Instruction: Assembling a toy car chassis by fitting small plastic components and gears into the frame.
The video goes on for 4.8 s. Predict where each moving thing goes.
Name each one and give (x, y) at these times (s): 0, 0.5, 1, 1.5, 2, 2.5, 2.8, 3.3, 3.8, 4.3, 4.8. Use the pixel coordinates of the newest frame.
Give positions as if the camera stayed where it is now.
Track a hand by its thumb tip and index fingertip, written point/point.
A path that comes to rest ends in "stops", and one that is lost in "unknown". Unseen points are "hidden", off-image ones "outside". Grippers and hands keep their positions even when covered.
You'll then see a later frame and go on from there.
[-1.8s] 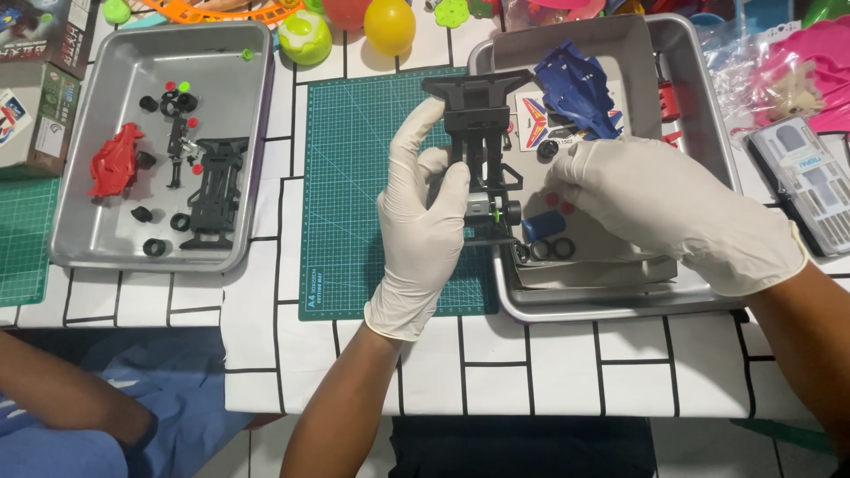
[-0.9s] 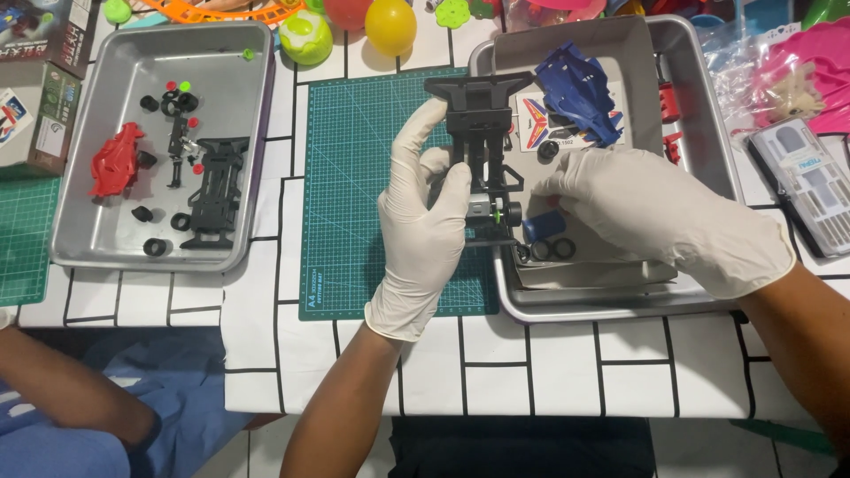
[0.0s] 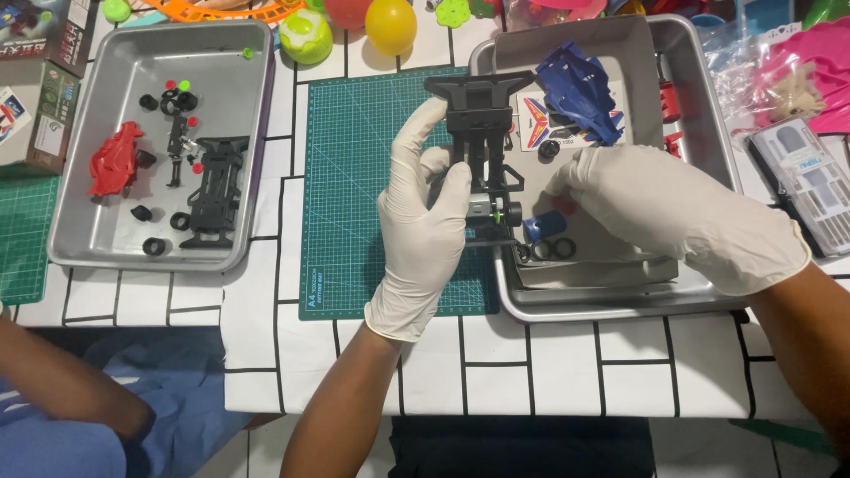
black toy car chassis: (481, 157) (480, 156) (480, 156) (480, 155) (477, 154) (462, 151) (459, 151) (465, 153) stops
left hand: (460, 169)/(436, 106) (460, 170)/(436, 105) (460, 168)/(436, 103) (458, 167)/(435, 102) (457, 166)/(434, 102) (443, 162)/(417, 96) (438, 161)/(411, 96) (439, 165)/(422, 102) (441, 165)/(424, 102) (445, 161)/(421, 95) (445, 160)/(413, 94)
right hand: (546, 196)/(546, 229) (562, 193)/(536, 222) (570, 197)/(554, 205) (570, 188)/(557, 212) (589, 155)/(562, 145) (534, 169)/(523, 132) (530, 161)/(520, 138) (548, 158)/(534, 150) (561, 162)/(548, 158) (572, 166)/(565, 153) (564, 160)/(549, 137)

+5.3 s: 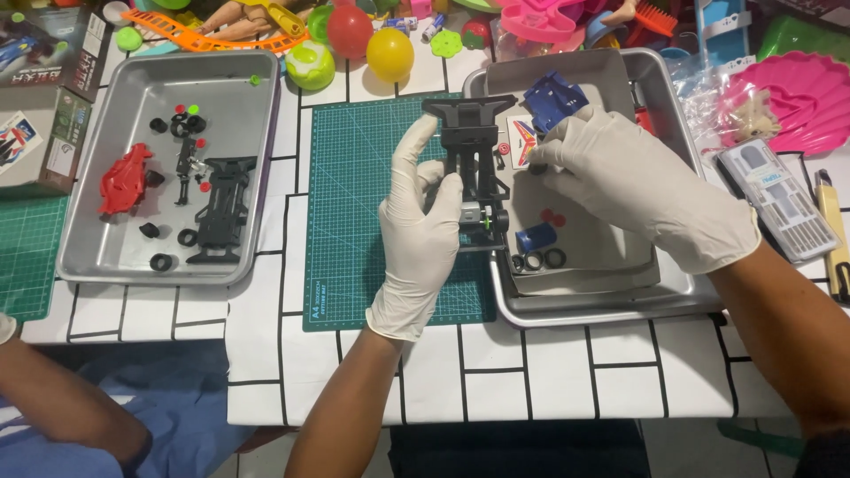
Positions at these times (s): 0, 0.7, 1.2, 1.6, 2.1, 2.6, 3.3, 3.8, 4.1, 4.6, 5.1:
black toy car chassis: (473, 171) (470, 169) (449, 154) (453, 151) (461, 152) (471, 164) (477, 179) (476, 175) (463, 169) (476, 173) (467, 169)
left hand: (452, 178)/(429, 121) (449, 176)/(420, 119) (439, 173)/(413, 126) (441, 171)/(426, 133) (451, 172)/(442, 147) (479, 184)/(459, 145) (498, 196)/(498, 178) (489, 190)/(489, 159) (464, 178)/(468, 205) (476, 183)/(483, 197) (468, 179)/(466, 210)
right hand: (552, 177)/(534, 161) (561, 210)/(549, 198) (537, 246)/(531, 218) (541, 245)/(531, 217) (540, 191)/(531, 166) (506, 245)/(531, 118) (510, 227)/(534, 139) (506, 233)/(535, 143) (542, 199)/(561, 121) (549, 206)/(536, 144) (544, 205)/(532, 148)

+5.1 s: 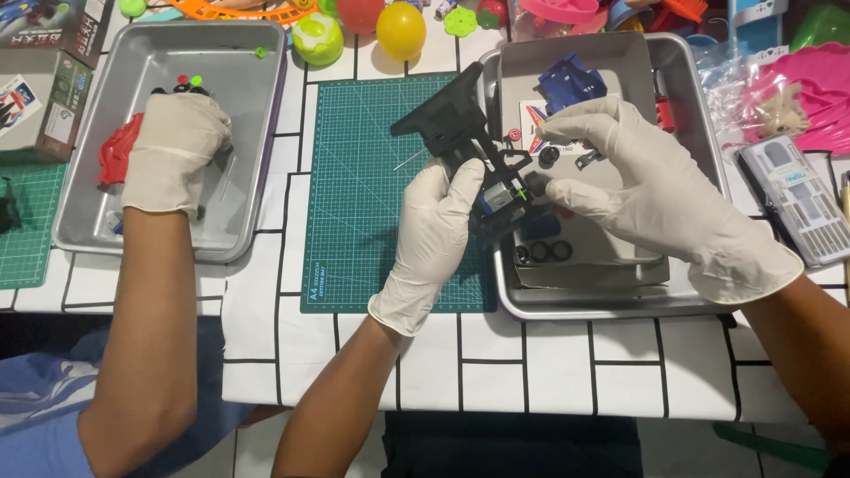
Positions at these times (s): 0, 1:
left hand: (475, 163)/(471, 195) (474, 160)/(484, 170)
right hand: (553, 194)/(544, 133) (571, 176)/(534, 135)

